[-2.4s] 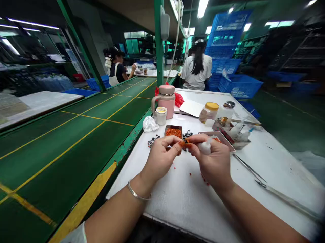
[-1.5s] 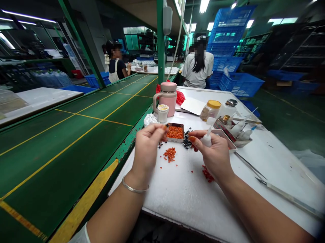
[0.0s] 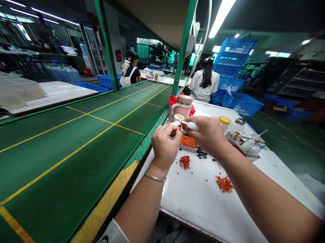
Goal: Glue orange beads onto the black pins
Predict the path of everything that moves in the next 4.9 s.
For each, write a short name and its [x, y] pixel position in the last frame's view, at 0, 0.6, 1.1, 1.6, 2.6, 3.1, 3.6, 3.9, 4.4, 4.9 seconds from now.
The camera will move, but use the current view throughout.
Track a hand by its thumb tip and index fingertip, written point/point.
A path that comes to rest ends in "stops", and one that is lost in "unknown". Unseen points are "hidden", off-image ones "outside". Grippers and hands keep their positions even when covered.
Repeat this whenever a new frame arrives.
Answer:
white glue bottle: [191, 126] [195, 128] [197, 128] [205, 103] [218, 130] [239, 162] [257, 172] [247, 175] [258, 176] [252, 172]
small black pin: [179, 128] [182, 129] [184, 129] [178, 126] [184, 127] [218, 151] [239, 163] [231, 165] [234, 166] [231, 166]
crumpled white tissue: [174, 125] [176, 126] [178, 127] [180, 114] [164, 129] stops
left hand: [179, 130]/[180, 133] [182, 131]/[182, 135] [184, 131]/[184, 136] [177, 127]/[179, 131] [185, 129]/[184, 128] [225, 155]/[218, 152] [248, 164]/[243, 167] [237, 169]/[231, 171] [238, 164]/[229, 173] [234, 169]/[233, 176]
right hand: [184, 127]/[181, 126] [187, 129]/[184, 127] [190, 128]/[188, 127] [195, 102]/[193, 100] [200, 132]/[199, 131] [224, 159]/[214, 157] [238, 169]/[241, 167] [232, 169]/[233, 169] [236, 171]/[236, 163] [235, 167]/[235, 165]

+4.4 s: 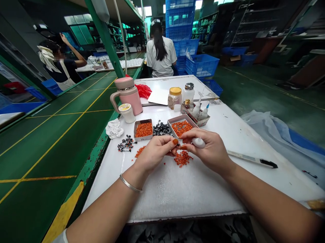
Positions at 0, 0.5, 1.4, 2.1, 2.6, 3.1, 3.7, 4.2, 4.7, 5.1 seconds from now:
white glue bottle: [199, 142] [195, 140] [216, 125] [214, 126] [214, 126] [208, 126] [204, 125] [153, 112] [125, 112] [174, 104]
small black pin: [179, 142] [178, 143] [175, 139] [177, 142] [178, 142] [177, 142] [180, 146] [181, 148] [183, 152] [186, 156]
left hand: [179, 139]/[177, 151] [180, 145]/[182, 151] [172, 140]/[176, 147] [174, 143]/[178, 150] [175, 143]/[179, 150] [175, 143]/[179, 150] [178, 147]/[181, 155] [196, 212]/[202, 220] [185, 227]/[188, 218] [185, 157]/[189, 165]
right hand: [182, 146]/[180, 138] [181, 142]/[182, 139] [209, 129]/[209, 122] [214, 125]/[209, 125] [214, 125]/[209, 124] unknown

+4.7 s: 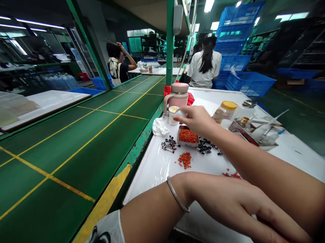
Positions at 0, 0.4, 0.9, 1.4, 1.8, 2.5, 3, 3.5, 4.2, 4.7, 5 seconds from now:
white glue bottle: [180, 114] [247, 120] [302, 146] [302, 152] [303, 152] [303, 152] [303, 153] [305, 153] [274, 158] [239, 167] [218, 179]
small black pin: [262, 178] [274, 184] [233, 150] [234, 151] [233, 151] [234, 151] [233, 151] [233, 151] [220, 134] [209, 123] [198, 115]
left hand: outside [276, 186]/[275, 197] [236, 150]/[237, 158] [234, 152]/[235, 160] [234, 152]/[235, 160] [234, 152]/[235, 161] [233, 153]/[235, 161] [233, 152]/[235, 160] [223, 139]/[225, 141] [211, 128]/[213, 127] [201, 119]/[203, 120]
right hand: [175, 119]/[179, 120] [253, 114]/[244, 120] [314, 141]/[292, 143] [312, 150]/[294, 147] [309, 149]/[291, 148] [306, 150]/[292, 147] [307, 150]/[292, 148] [309, 150]/[294, 149] [253, 161]/[254, 157] [233, 170]/[229, 172] [222, 182]/[210, 177]

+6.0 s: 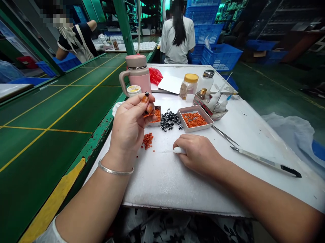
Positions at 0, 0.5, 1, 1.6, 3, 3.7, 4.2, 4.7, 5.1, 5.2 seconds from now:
white glue bottle: [179, 150] [184, 143] [198, 130] [211, 123] [209, 123] [209, 123] [200, 131] [190, 140] stops
small black pin: [147, 95] [153, 98] [164, 106] [181, 126] [180, 127] [174, 126] [167, 119] [153, 106] [161, 112] [162, 112]
left hand: [152, 100]/[154, 100] [156, 103]/[159, 103] [168, 109]/[170, 113] [185, 126]/[187, 133] [183, 126]/[186, 132] [174, 124]/[179, 123] [168, 117]/[171, 116] [155, 108]/[157, 104] [163, 111]/[166, 109] [163, 111]/[167, 110]
right hand: [184, 152]/[176, 150] [183, 145]/[179, 146] [185, 135]/[186, 138] [193, 126]/[193, 130] [192, 126]/[193, 131] [192, 126]/[194, 131] [185, 136]/[186, 139] [189, 143]/[180, 143] [191, 140]/[185, 140] [192, 141]/[186, 141]

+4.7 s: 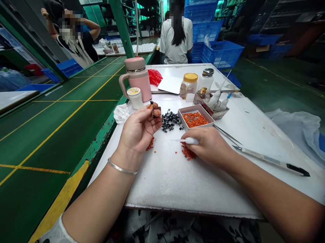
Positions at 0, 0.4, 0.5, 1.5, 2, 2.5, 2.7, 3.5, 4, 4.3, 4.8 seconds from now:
white glue bottle: [191, 140] [192, 140] [191, 140] [195, 139] [214, 123] [210, 126] [208, 127] [204, 128] [203, 127] stops
small black pin: [152, 108] [161, 113] [161, 113] [164, 114] [190, 133] [190, 136] [190, 136] [187, 135] [186, 133] [185, 131] [186, 129]
left hand: [155, 109]/[156, 105] [162, 113]/[166, 110] [163, 112]/[166, 111] [166, 113]/[170, 114] [188, 134]/[189, 141] [186, 138]/[187, 145] [185, 138]/[187, 145] [181, 137]/[183, 142] [179, 135]/[183, 140] [181, 132]/[184, 139] [184, 131]/[186, 138]
right hand: [191, 143]/[182, 143] [193, 140]/[187, 140] [193, 141]/[187, 141] [198, 140]/[195, 142] [196, 130]/[196, 131] [192, 136]/[193, 135] [192, 136]/[192, 135] [189, 134]/[189, 137] [187, 129]/[189, 136] [187, 127]/[187, 133] [190, 125]/[192, 127]

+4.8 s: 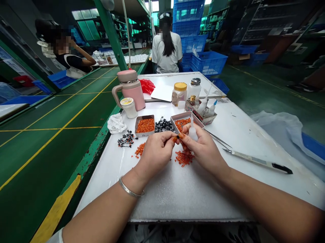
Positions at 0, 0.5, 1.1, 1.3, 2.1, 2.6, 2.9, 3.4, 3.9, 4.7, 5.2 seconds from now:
white glue bottle: [192, 133] [195, 132] [197, 131] [196, 134] [198, 135] [199, 134] [196, 134] [197, 135] [197, 135] [201, 132] [204, 134]
left hand: [176, 138]/[179, 146] [177, 138]/[179, 146] [178, 135]/[179, 145] [180, 135]/[177, 146] [183, 139]/[181, 144] [182, 139]/[181, 139] [175, 132]/[173, 131] [175, 132]/[172, 130] [180, 140]/[180, 128] [176, 132]/[176, 129] [178, 135]/[176, 130]
right hand: [180, 133]/[183, 135] [181, 133]/[179, 134] [181, 133]/[178, 130] [179, 138]/[178, 135] [180, 139]/[182, 139] [180, 136]/[181, 135] [177, 142]/[179, 134] [177, 144]/[181, 136] [182, 136]/[178, 129] [182, 139]/[182, 130] [182, 141]/[184, 132]

